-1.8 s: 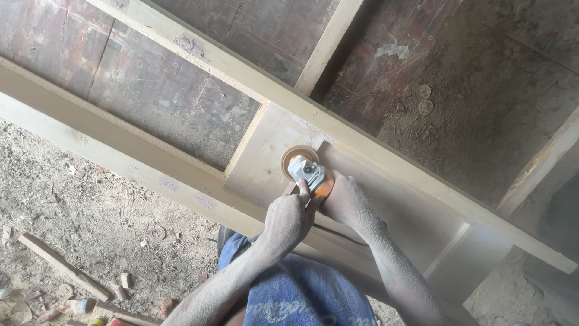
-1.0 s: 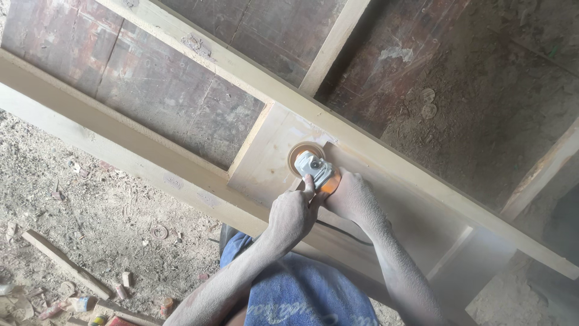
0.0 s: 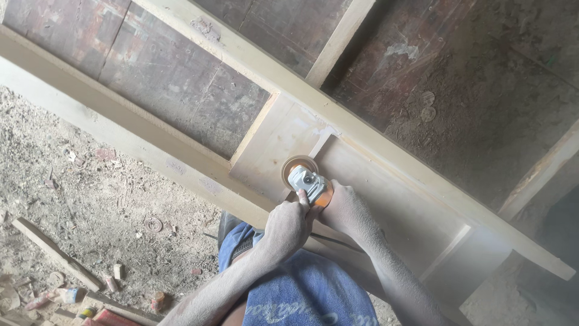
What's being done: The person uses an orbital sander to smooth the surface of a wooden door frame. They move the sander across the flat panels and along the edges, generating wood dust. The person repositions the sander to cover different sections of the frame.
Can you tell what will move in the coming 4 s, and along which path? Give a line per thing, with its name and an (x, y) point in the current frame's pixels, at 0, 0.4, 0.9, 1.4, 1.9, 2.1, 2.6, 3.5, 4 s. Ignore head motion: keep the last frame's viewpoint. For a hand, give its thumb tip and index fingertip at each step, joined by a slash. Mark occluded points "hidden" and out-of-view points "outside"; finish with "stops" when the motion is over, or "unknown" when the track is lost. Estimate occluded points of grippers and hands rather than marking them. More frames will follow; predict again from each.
orange and silver corded sander: (311, 185) (326, 169) (310, 185) (323, 176) (313, 183) (305, 186) (317, 168) (295, 197) (329, 156)
left hand: (317, 208)/(300, 191) (329, 204)/(311, 175) (343, 283)/(329, 282) (357, 299)/(351, 294) (363, 306)/(358, 303) (356, 309)/(341, 299) (348, 308)/(333, 301) (345, 307)/(337, 297) (345, 306)/(332, 297)
right hand: (308, 214)/(330, 197) (326, 191)/(341, 183) (316, 211)/(326, 192) (327, 204)/(341, 187) (317, 207)/(331, 187) (309, 210)/(319, 195) (316, 198)/(332, 183) (300, 224)/(316, 204) (328, 187)/(343, 171)

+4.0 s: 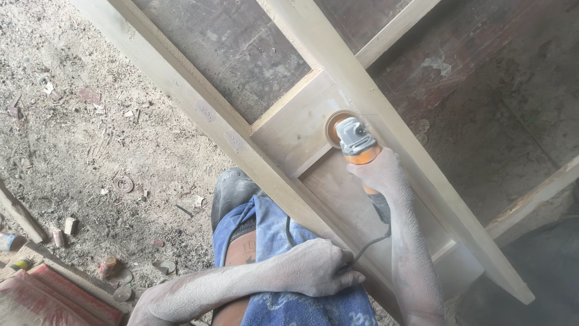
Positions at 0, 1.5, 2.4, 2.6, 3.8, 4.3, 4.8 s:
orange and silver corded sander: (356, 141) (312, 174) (280, 137) (276, 132) (316, 178) (308, 170) (298, 158)
left hand: (360, 281)/(342, 274) (358, 268)/(347, 262) (278, 150)/(272, 167) (275, 146)/(270, 163) (319, 195)/(308, 208) (312, 186)/(301, 200) (301, 175)/(291, 188)
right hand: (349, 171)/(365, 160) (313, 200)/(330, 184) (278, 163)/(298, 149) (275, 155)/(293, 144) (315, 199)/(333, 188) (307, 190)/(326, 181) (298, 179)/(317, 170)

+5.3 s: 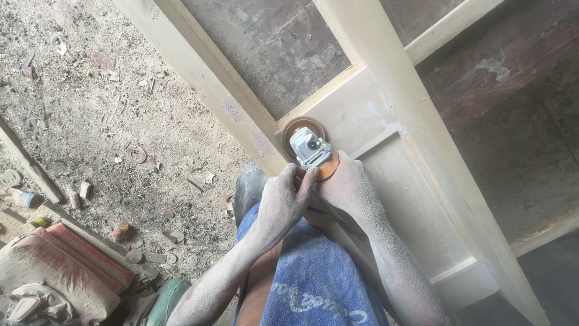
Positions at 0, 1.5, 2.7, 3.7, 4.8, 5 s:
orange and silver corded sander: (315, 151) (360, 112) (363, 117) (375, 127) (377, 114) (383, 122)
left hand: (316, 171)/(304, 182) (363, 137)/(343, 141) (370, 262)/(342, 260) (381, 273)/(353, 269) (382, 266)/(352, 262) (380, 265)/(353, 260)
right hand: (310, 176)/(331, 163) (351, 140)/(368, 132) (354, 152)/(371, 137) (366, 161)/(384, 146) (369, 151)/(388, 139) (374, 157)/(392, 147)

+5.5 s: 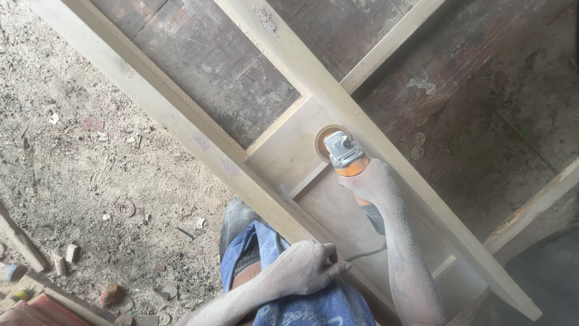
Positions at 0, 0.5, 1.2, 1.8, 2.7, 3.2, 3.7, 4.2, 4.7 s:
orange and silver corded sander: (345, 154) (313, 181) (336, 165) (347, 158) (326, 177) (314, 192) (315, 188) (317, 186) (347, 161)
right hand: (340, 182)/(356, 175) (315, 209)/(332, 192) (335, 193)/(347, 185) (343, 186)/(359, 178) (325, 205)/(338, 186) (315, 220)/(329, 202) (315, 216)/(329, 195) (317, 214)/(329, 195) (342, 189)/(355, 178)

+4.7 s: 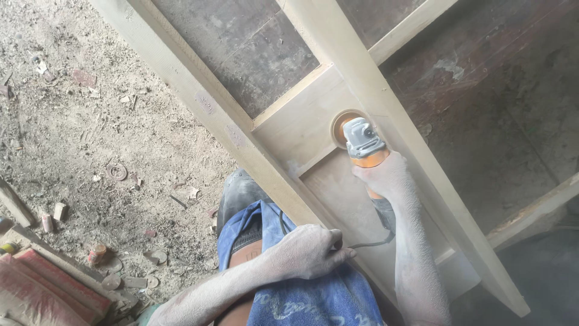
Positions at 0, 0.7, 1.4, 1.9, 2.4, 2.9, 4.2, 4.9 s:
orange and silver corded sander: (363, 142) (316, 177) (324, 186) (310, 167) (295, 150) (280, 125) (353, 109) (374, 144)
left hand: (353, 253)/(331, 250) (314, 194)/(310, 229) (324, 203)/(320, 238) (309, 183)/(298, 214) (293, 164)/(284, 199) (279, 137)/(277, 172) (357, 181)/(334, 190) (376, 187)/(357, 207)
right hand: (354, 172)/(369, 162) (315, 200)/(332, 188) (320, 214)/(342, 199) (307, 193)/(329, 180) (292, 178)/(314, 162) (275, 156)/(303, 141) (346, 140)/(363, 133) (368, 173)/(384, 161)

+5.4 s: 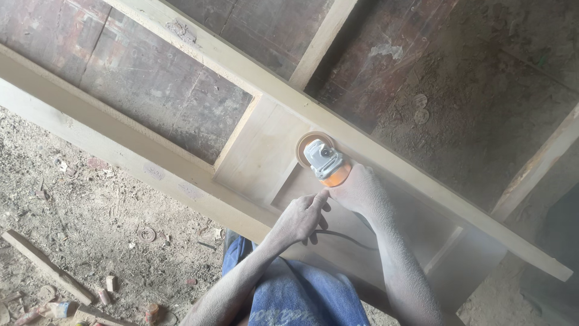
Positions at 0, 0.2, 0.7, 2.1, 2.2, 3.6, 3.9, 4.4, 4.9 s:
orange and silver corded sander: (327, 162) (333, 167) (351, 179) (399, 213) (390, 210) (318, 153) (323, 155) (340, 166) (366, 182)
left hand: (324, 190)/(326, 211) (331, 194)/(333, 217) (351, 207)/(348, 232) (395, 245)/(383, 265) (387, 230)/(380, 251) (325, 164)/(312, 176) (332, 165)/(317, 176) (350, 179)/(334, 187) (376, 196)/(356, 205)
right hand: (327, 191)/(342, 183) (333, 191)/(346, 179) (349, 209)/(362, 204) (397, 243)/(408, 228) (387, 239)/(398, 226) (316, 185)/(336, 166) (322, 188)/(340, 172) (338, 200)/(356, 183) (362, 217)/(377, 202)

